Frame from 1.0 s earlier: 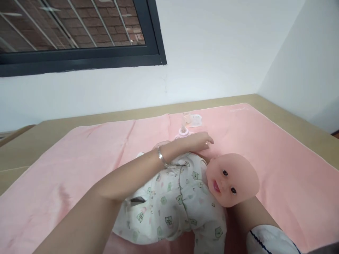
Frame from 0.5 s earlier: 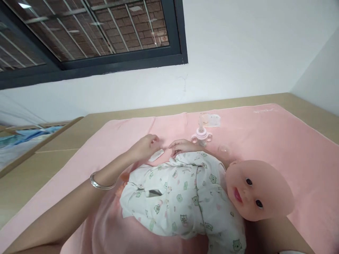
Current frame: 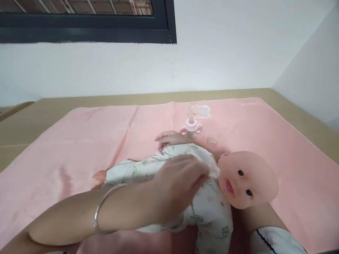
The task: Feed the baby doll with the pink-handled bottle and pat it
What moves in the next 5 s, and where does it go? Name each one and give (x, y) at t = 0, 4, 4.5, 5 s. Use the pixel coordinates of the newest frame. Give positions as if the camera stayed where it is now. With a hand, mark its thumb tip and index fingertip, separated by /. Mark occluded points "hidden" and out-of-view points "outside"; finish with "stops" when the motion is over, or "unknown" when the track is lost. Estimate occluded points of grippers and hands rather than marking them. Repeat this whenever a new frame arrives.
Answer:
baby doll in white printed onesie: (196, 185) (182, 181) (177, 181) (177, 181)
folded white tissue: (213, 171) (137, 148) stops
clear bottle cap: (212, 143) (212, 143) (212, 143) (200, 111)
left hand: (195, 160)/(201, 168) (211, 162)/(207, 161) (184, 215)/(187, 192) (183, 220)/(186, 198)
right hand: (156, 142)/(158, 144) (257, 179)/(247, 169) unknown

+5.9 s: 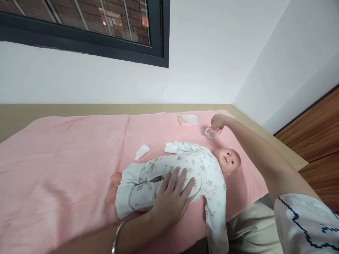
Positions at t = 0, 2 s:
left hand: (192, 195)/(193, 179) (192, 188)/(196, 169)
right hand: (214, 131)/(213, 128) (231, 139)/(230, 135)

